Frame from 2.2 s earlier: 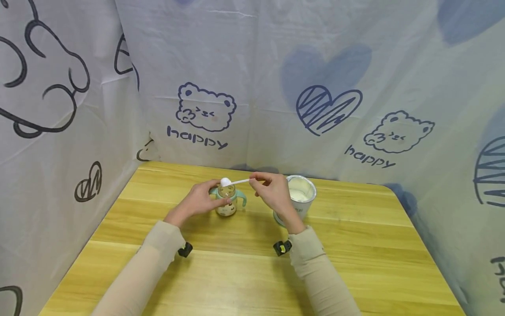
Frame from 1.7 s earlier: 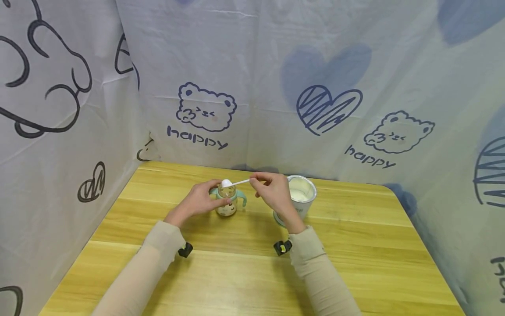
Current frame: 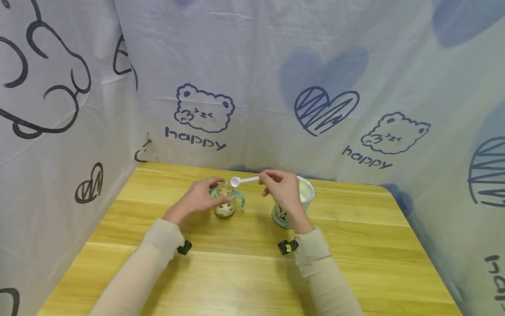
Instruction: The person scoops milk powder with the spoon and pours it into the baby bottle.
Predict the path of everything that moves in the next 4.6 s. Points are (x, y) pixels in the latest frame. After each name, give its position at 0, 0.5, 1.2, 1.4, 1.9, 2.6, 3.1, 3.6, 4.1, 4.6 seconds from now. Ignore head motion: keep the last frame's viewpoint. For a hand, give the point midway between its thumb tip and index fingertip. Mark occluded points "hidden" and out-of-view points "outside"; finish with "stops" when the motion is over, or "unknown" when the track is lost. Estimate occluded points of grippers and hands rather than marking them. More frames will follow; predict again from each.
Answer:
white plastic measuring spoon: (244, 180) (257, 178) (275, 177) (281, 177) (294, 179) (303, 183) (306, 188) (309, 191) (308, 192) (303, 190)
left hand: (228, 187) (234, 183) (245, 179) (249, 178) (260, 179) (277, 181) (283, 184) (288, 185) stops
right hand: (258, 174) (272, 172) (291, 173) (296, 173) (308, 176) (318, 181) (318, 184) (318, 187) (315, 187) (305, 186)

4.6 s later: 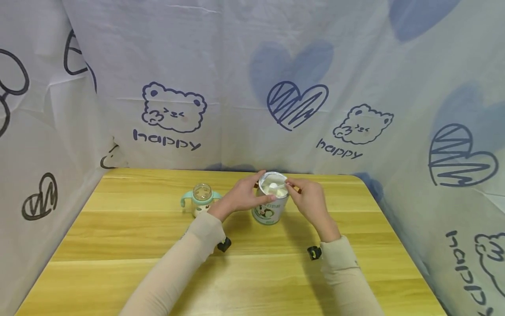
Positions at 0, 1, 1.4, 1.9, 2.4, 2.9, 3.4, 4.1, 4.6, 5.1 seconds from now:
white plastic measuring spoon: (280, 185) (277, 190) (278, 191) (278, 187) (281, 186) (281, 184) (283, 179) (278, 177) (265, 176) (253, 176)
right hand: (282, 182) (275, 189) (276, 189) (280, 184) (289, 180) (292, 178) (296, 175) (292, 173) (281, 172) (268, 171)

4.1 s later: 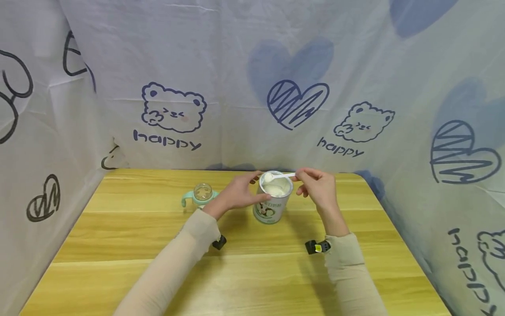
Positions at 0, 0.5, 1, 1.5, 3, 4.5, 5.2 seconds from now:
white plastic measuring spoon: (279, 176) (266, 176) (254, 176) (237, 176) (213, 180) (210, 182) (210, 184)
left hand: (266, 183) (247, 177) (229, 178) (215, 183) (204, 191) stops
right hand: (293, 172) (281, 171) (269, 170) (251, 169) (226, 171) (222, 175) (223, 177)

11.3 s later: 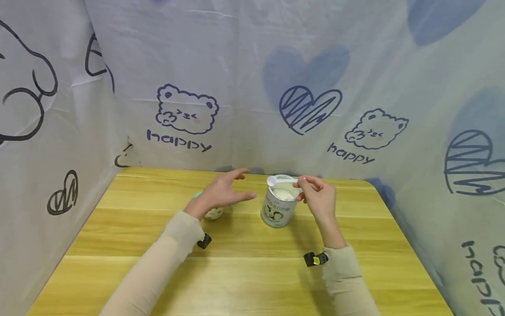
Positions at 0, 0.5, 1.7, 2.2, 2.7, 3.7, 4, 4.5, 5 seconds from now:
white plastic measuring spoon: (281, 180) (287, 183) (296, 191) (294, 192) (293, 192) (289, 193) stops
left hand: (251, 180) (260, 182) (276, 186) stops
right hand: (295, 178) (301, 180) (306, 186) (301, 187) (298, 187) (290, 191) stops

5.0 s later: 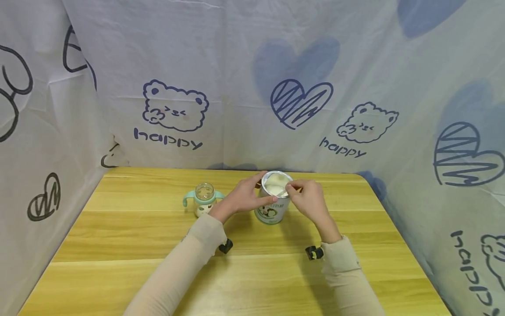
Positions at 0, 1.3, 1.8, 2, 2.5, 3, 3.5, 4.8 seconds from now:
white plastic measuring spoon: (282, 190) (286, 185) (288, 181) (289, 179) (282, 176) (268, 173) (251, 173) (220, 180)
left hand: (271, 184) (272, 184) (272, 184) (271, 184) (261, 182) (243, 175) (225, 177) (205, 189)
right hand: (283, 186) (295, 178) (300, 175) (300, 174) (295, 171) (281, 167) (263, 168) (230, 172)

